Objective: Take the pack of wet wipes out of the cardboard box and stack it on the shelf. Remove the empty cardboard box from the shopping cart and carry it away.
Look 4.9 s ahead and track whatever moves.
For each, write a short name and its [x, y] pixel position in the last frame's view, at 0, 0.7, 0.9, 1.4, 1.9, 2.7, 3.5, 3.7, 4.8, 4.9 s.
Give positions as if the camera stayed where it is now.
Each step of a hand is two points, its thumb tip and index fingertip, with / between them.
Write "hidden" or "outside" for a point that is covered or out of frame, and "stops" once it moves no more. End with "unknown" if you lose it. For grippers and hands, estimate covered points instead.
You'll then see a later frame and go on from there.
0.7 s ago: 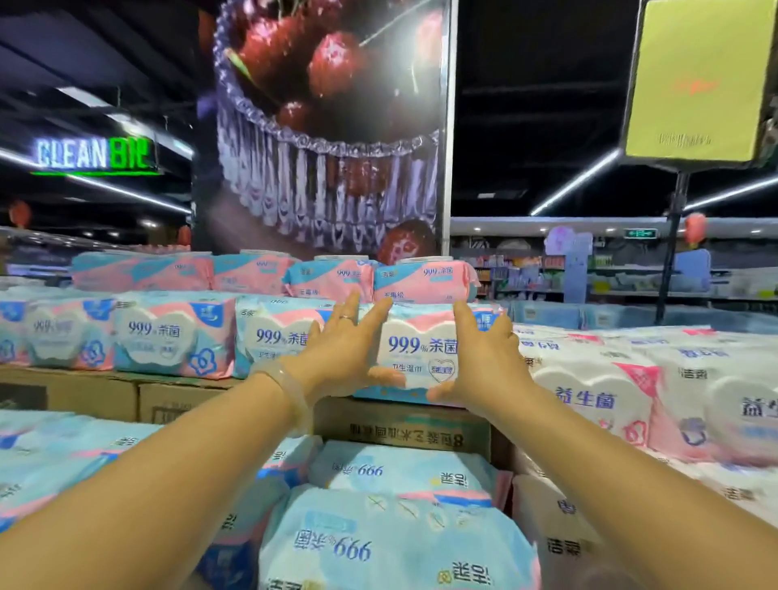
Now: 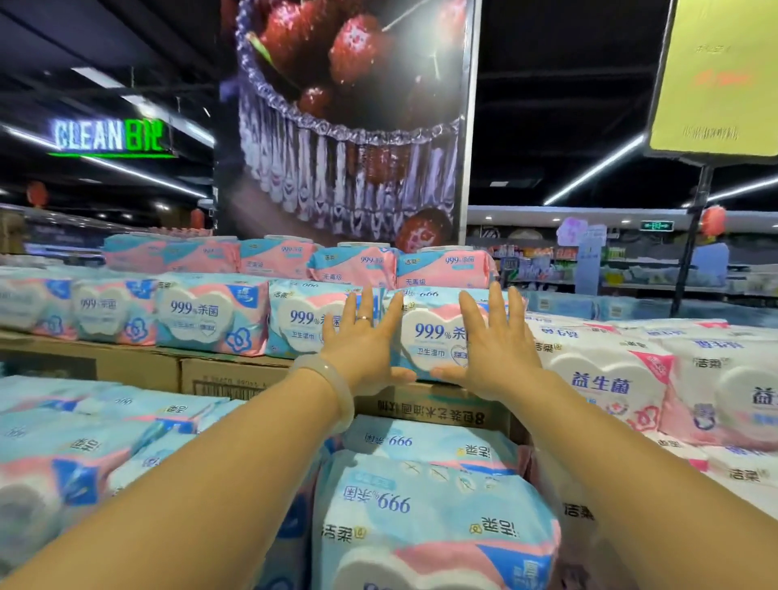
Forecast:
left hand: [416, 369]/[400, 289] outside unknown
right hand: [428, 365]/[462, 286] outside unknown

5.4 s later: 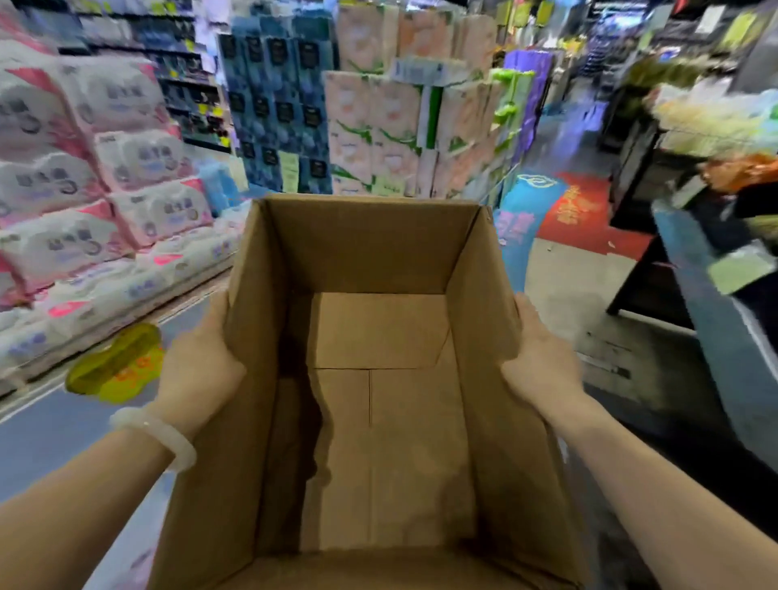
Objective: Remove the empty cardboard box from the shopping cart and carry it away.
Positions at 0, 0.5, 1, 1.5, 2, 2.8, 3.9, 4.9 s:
empty brown cardboard box: [371, 401] [489, 275] [526, 205] [557, 163] [573, 141] [590, 123] [582, 110] [532, 118]
left hand: [240, 354]/[228, 283] [424, 225]/[427, 187] [481, 169]/[486, 143] [527, 135]/[533, 114] [545, 120]/[549, 105] [569, 107]/[572, 98] [566, 102]/[565, 96] [526, 119]/[519, 115]
right hand: [510, 351]/[513, 284] [585, 257]/[607, 214] [594, 188]/[609, 158] [611, 150]/[626, 130] [615, 128]/[625, 112] [621, 112]/[628, 101] [601, 98]/[604, 95] [539, 113]/[536, 108]

